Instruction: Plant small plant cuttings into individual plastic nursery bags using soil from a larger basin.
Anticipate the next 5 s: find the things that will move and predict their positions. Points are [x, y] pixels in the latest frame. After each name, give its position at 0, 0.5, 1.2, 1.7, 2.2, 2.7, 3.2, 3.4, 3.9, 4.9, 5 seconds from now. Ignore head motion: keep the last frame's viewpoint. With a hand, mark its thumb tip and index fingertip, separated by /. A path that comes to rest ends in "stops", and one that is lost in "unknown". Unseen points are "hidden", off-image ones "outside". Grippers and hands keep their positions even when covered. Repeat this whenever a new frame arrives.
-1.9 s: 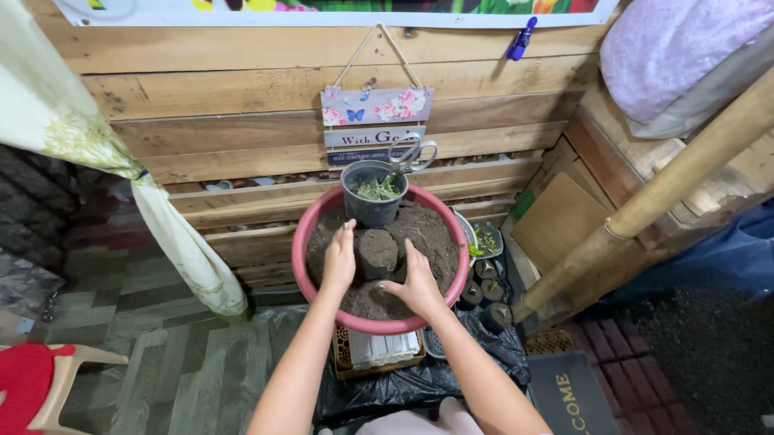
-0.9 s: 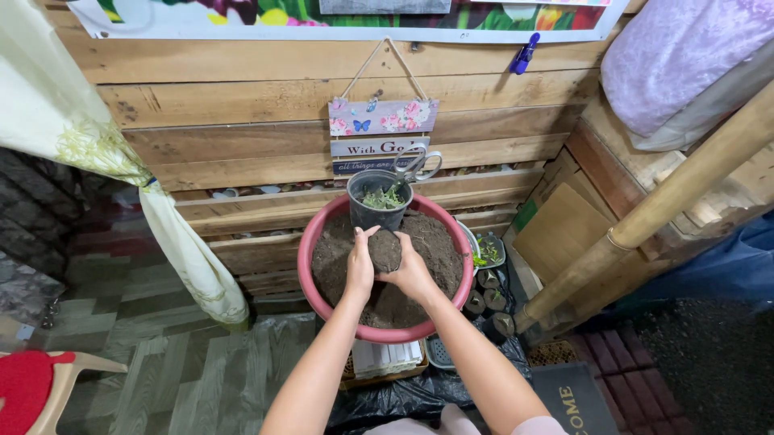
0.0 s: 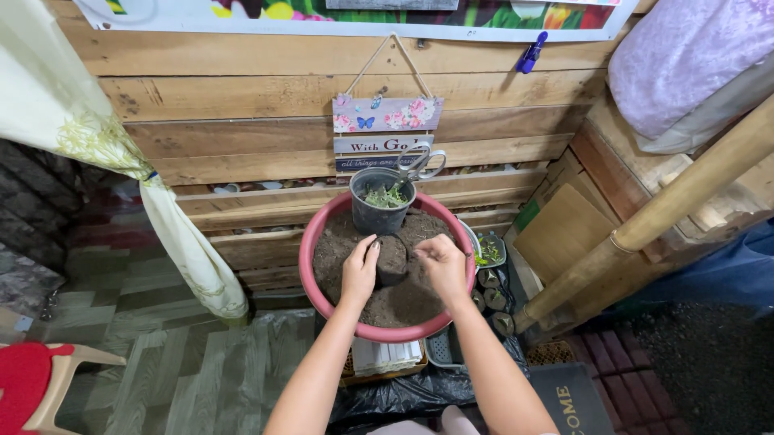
green leafy plant cutting: hidden hidden hidden hidden hidden hidden hidden hidden [375, 190] [399, 241] [402, 244]
left hand: [375, 245]/[374, 237] [351, 241]/[367, 234] [352, 240]/[368, 233] [356, 236]/[384, 237] [352, 238]/[363, 227] [354, 237]/[364, 231] [355, 238]/[363, 232] [357, 238]/[362, 231] [357, 237]/[364, 232] [383, 246]/[381, 234] [387, 254]/[385, 243]
right hand: [416, 255]/[417, 251] [392, 287]/[398, 236] [375, 319]/[358, 314] [391, 287]/[401, 233] [402, 267]/[418, 234] [406, 300]/[405, 297] [416, 193]/[414, 184] [382, 193]/[385, 189] [394, 185]/[394, 184] [418, 235]/[417, 232] [416, 235]/[416, 231]

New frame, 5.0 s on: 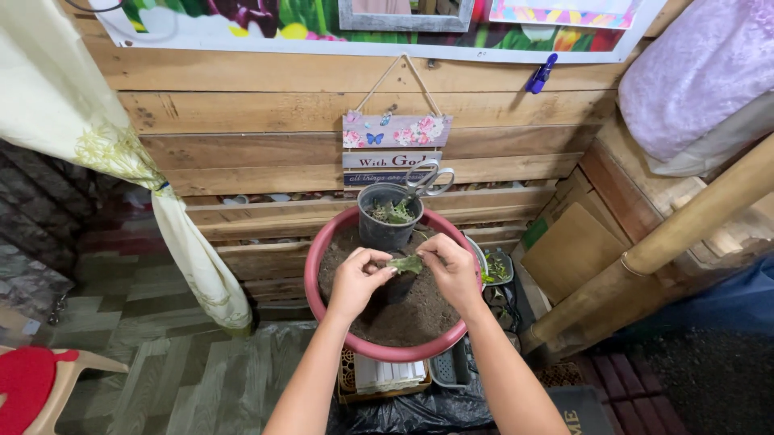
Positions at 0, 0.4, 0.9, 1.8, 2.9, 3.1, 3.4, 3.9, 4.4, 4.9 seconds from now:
green leafy plant cutting: [406, 263] [395, 246] [395, 246] [366, 231] [372, 204] stops
silver metal scissors: [423, 185] [423, 185] [423, 185] [416, 182] [425, 253] [416, 250] [417, 247] [416, 249] [417, 252] [424, 256]
left hand: [391, 272]/[389, 261] [380, 258]/[380, 255] [384, 262]/[384, 258] [364, 247]/[363, 244] [379, 217]/[379, 211] [381, 212]/[378, 206] [383, 213]/[381, 208] stops
right hand: [421, 254]/[421, 251] [422, 250]/[417, 248] [404, 259]/[402, 260] [444, 169]/[435, 171] [420, 288]/[432, 250] [417, 278]/[430, 245] [419, 272]/[430, 244] [418, 273]/[428, 246] [421, 274]/[430, 250] [422, 281]/[437, 256]

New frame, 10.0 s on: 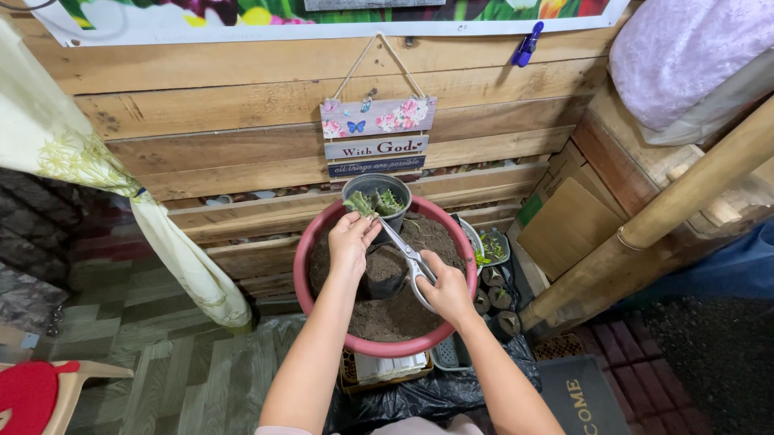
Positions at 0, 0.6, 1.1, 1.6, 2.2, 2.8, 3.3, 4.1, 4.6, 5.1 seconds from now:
green leafy plant cutting: [359, 204] [364, 205] [368, 205] [368, 201] [371, 202] [366, 204] [370, 204] [371, 204] [377, 205] [368, 203]

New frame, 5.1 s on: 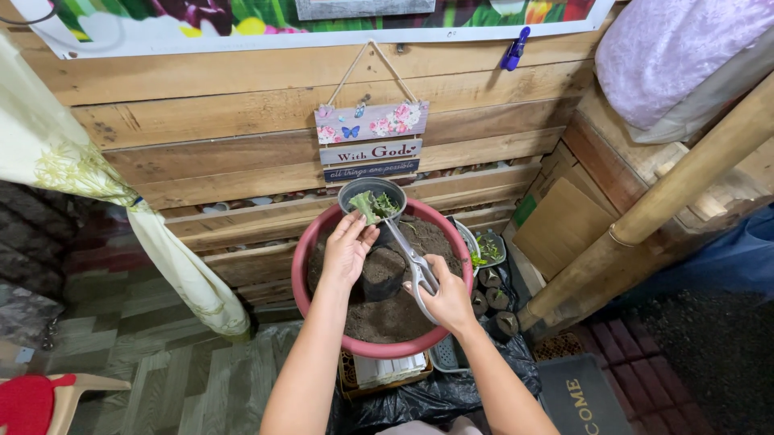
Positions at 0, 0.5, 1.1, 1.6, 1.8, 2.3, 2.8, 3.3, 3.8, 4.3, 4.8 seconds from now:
green leafy plant cutting: [364, 205] [365, 206] [362, 209] [363, 209] [364, 210] [365, 208] [363, 217] [350, 227] [349, 232] [360, 234] [385, 235]
silver metal scissors: [416, 261] [413, 258] [415, 262] [411, 263] [411, 263] [407, 265] [414, 265] [432, 229] [405, 162] [396, 173] [402, 183]
left hand: [360, 219]/[364, 210] [362, 220]/[363, 210] [359, 221]/[365, 212] [361, 222]/[366, 212] [362, 222]/[367, 212] [366, 221]/[370, 211] [362, 228]/[360, 211] [357, 239]/[348, 226] [348, 243]/[353, 238] [356, 246]/[355, 231] [371, 241]/[381, 244]
right hand: [408, 286]/[425, 260] [417, 283]/[426, 257] [409, 282]/[424, 261] [416, 284]/[421, 263] [417, 284]/[417, 263] [413, 284]/[415, 262] [418, 284]/[419, 265] [442, 251]/[445, 226] [399, 182]/[404, 181] [391, 204]/[379, 195] [393, 235]/[383, 215]

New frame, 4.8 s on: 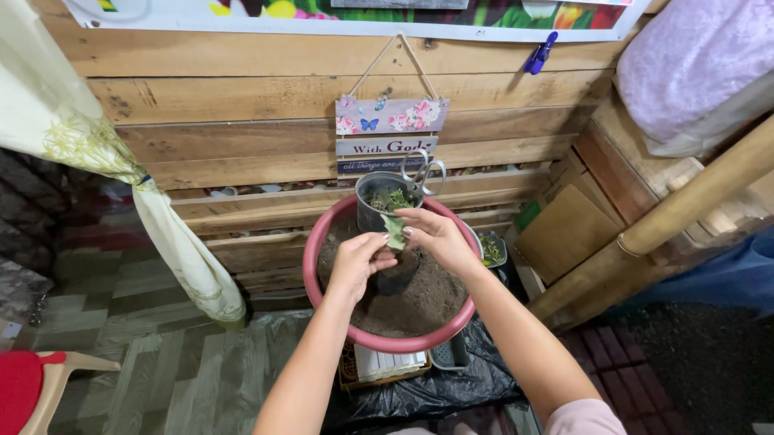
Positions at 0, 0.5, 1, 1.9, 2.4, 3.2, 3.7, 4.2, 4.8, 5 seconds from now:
green leafy plant cutting: [394, 231] [422, 236] [409, 246] [389, 253] [383, 253] [387, 257] stops
left hand: [381, 236]/[390, 239] [375, 249]/[375, 240] [401, 286]/[394, 264] [392, 282]/[374, 254] [400, 285]/[366, 234] [397, 287]/[382, 244] [379, 268]/[380, 254] [381, 270]/[383, 260] [369, 271]/[372, 259] [374, 271]/[375, 262]
right hand: [405, 232]/[395, 211] [431, 227]/[429, 221] [419, 248]/[420, 233] [397, 253]/[394, 242] [389, 258]/[386, 249] [405, 299]/[402, 253] [400, 260]/[395, 244] [398, 263]/[392, 252] [401, 279]/[398, 257] [392, 280]/[392, 259]

